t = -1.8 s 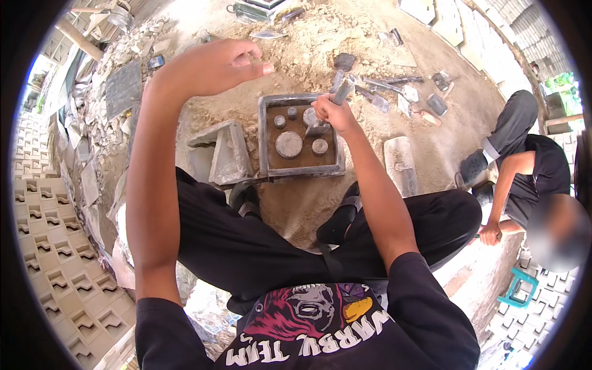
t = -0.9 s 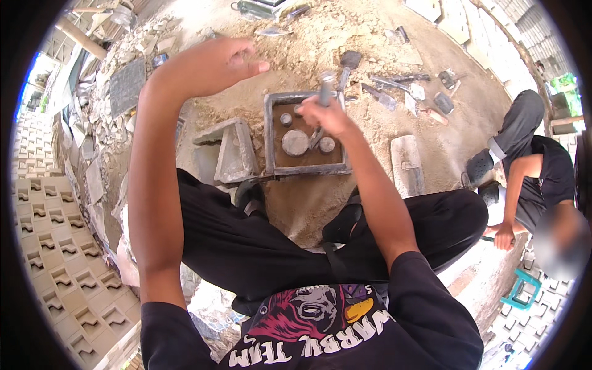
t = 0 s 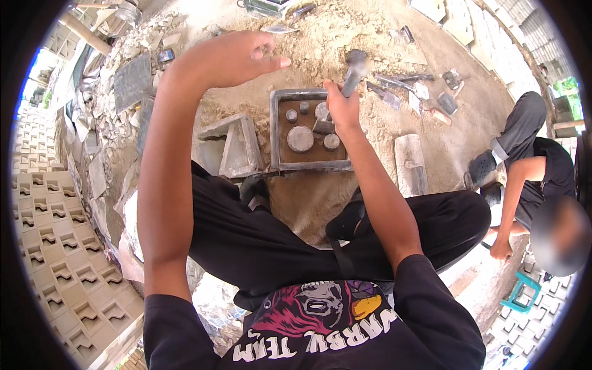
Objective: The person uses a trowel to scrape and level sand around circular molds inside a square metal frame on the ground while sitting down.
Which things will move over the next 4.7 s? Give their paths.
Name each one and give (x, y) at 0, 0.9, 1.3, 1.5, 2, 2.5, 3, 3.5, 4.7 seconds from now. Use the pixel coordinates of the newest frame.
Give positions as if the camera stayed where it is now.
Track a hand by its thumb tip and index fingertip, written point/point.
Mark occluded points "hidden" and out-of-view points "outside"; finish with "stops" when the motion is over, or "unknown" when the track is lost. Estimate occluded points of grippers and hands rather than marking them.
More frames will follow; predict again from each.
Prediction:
long-handled metal tamping tool: (345, 92) (359, 94) (328, 92) (332, 89) (324, 76) (320, 85) (321, 88) (316, 97) (317, 99)
right hand: (327, 81)/(329, 98) (345, 79)/(341, 99) (319, 77)/(321, 98) (323, 67)/(320, 87) (317, 37)/(315, 70) (307, 55)/(311, 86) (306, 59)/(310, 83) (301, 79)/(308, 94) (301, 81)/(313, 96)

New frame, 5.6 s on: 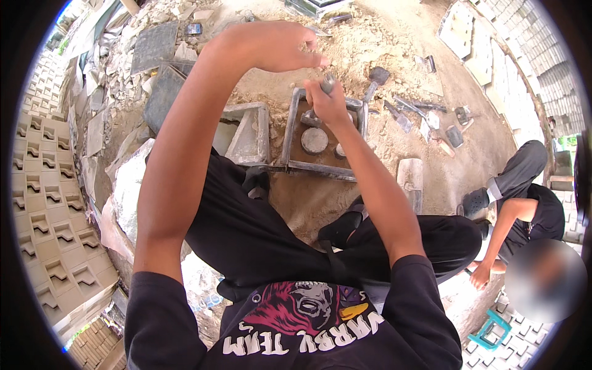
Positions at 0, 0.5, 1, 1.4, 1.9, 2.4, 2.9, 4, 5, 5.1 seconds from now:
long-handled metal tamping tool: (323, 98) (331, 102) (348, 97) (331, 83) (328, 75) (340, 91) (354, 105) (358, 127) (375, 182) (372, 186)
left hand: (323, 61)/(306, 44) (322, 61)/(304, 43) (330, 65)/(311, 47) (323, 63)/(303, 48) (313, 44)/(291, 31) (314, 45)/(292, 32) (330, 52)/(306, 39) (326, 62)/(309, 44) (322, 123)/(317, 99) (320, 125)/(317, 102)
right hand: (307, 81)/(310, 97) (318, 83)/(322, 99) (335, 71)/(333, 87) (321, 53)/(319, 70) (319, 46)/(327, 57) (329, 60)/(337, 79) (342, 71)/(342, 92) (353, 100)/(356, 130) (368, 201)/(385, 197) (369, 217)/(385, 213)

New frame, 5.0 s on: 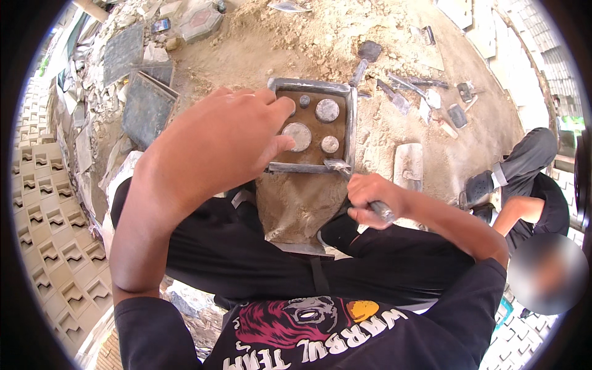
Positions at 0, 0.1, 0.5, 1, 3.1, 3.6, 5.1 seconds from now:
long-handled metal tamping tool: (363, 191) (359, 197) (356, 195) (351, 200) (337, 153) (300, 156) (283, 51)
left hand: (284, 145)/(279, 111) (284, 146)/(280, 113) (292, 152)/(284, 116) (292, 158)/(285, 123) (245, 58)/(241, 44) (246, 134)/(245, 105) (295, 135)/(287, 123)
right hand: (355, 214)/(374, 209) (355, 232)/(373, 229) (358, 238)/(365, 233) (355, 241)/(365, 237) (315, 141)/(318, 154) (273, 147)/(284, 161) (289, 129)/(277, 104)

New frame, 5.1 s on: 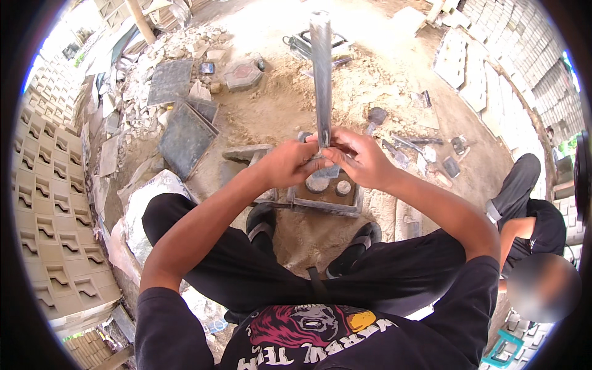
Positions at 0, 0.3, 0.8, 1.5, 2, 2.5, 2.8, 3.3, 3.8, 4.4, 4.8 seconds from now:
long-handled metal tamping tool: (323, 106) (324, 168) (346, 242) (316, 238) (264, 224) (337, 167) (330, 157) (316, 168) (295, 151) stops
left hand: (324, 166)/(318, 159) (309, 180)/(307, 170) (313, 185)/(314, 174) (305, 187)/(310, 175) (304, 189)/(307, 176) (318, 187)/(317, 181) (313, 187)/(313, 177) (321, 187)/(321, 182) (314, 136)/(304, 159) (321, 135)/(306, 154) (319, 136)/(306, 155)
right hand: (325, 154)/(317, 139) (327, 177)/(316, 154) (322, 181)/(315, 166) (319, 187)/(310, 163) (319, 185)/(307, 165) (309, 154)/(328, 184) (308, 141)/(314, 170) (295, 159)/(298, 171) (353, 156)/(357, 136) (363, 165)/(367, 150) (360, 168)/(366, 155)

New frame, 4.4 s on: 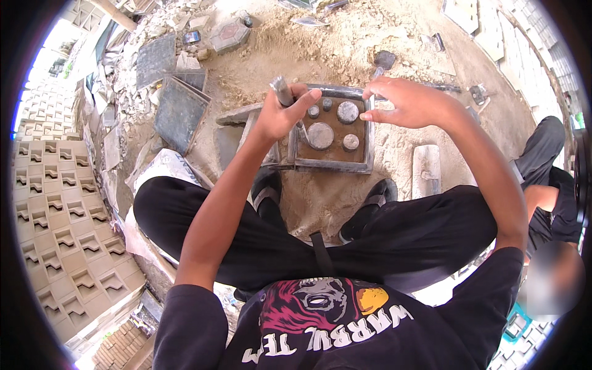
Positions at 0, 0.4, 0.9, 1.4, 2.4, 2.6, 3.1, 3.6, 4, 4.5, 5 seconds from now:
long-handled metal tamping tool: (289, 105) (288, 105) (290, 110) (296, 106) (297, 132) (306, 123) (290, 131) (298, 117) (291, 94) (288, 91) (287, 107)
left hand: (311, 86)/(295, 111) (311, 87)/(297, 111) (311, 95)/(298, 116) (315, 94)/(304, 117) (319, 120)/(309, 140) (322, 114)/(313, 136) (311, 112)/(303, 134) (320, 105)/(312, 122) (314, 75)/(312, 96) (311, 78)/(301, 103) (310, 88)/(305, 108)
right hand: (367, 118)/(371, 99) (364, 122)/(371, 106) (365, 127)/(370, 111) (368, 128)/(375, 113) (370, 131)/(376, 115) (367, 131)/(372, 116) (370, 131)/(375, 115) (370, 126)/(377, 112) (376, 134)/(383, 119) (374, 136)/(381, 122) (382, 134)/(390, 120)

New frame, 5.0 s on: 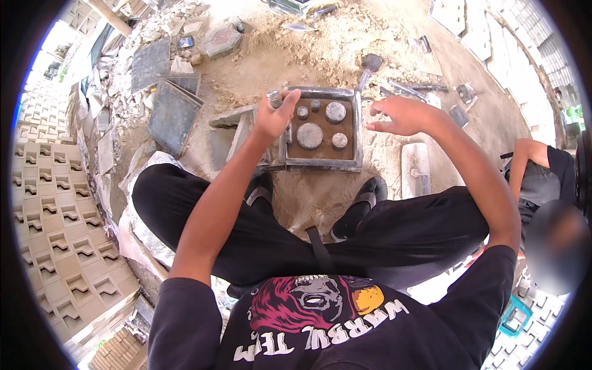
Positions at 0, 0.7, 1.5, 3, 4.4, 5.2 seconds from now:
long-handled metal tamping tool: (278, 105) (278, 108) (288, 93) (281, 97) (268, 130) (287, 107)
left hand: (301, 88)/(296, 106) (297, 93)/(292, 115) (303, 78)/(295, 98) (300, 83)/(295, 105) (290, 110)/(286, 130) outside/(287, 22)
right hand: (370, 130)/(377, 118) (366, 126)/(372, 116) (375, 131)/(382, 120) (373, 120)/(376, 108) (375, 124)/(381, 111) (261, 75)/(275, 102)

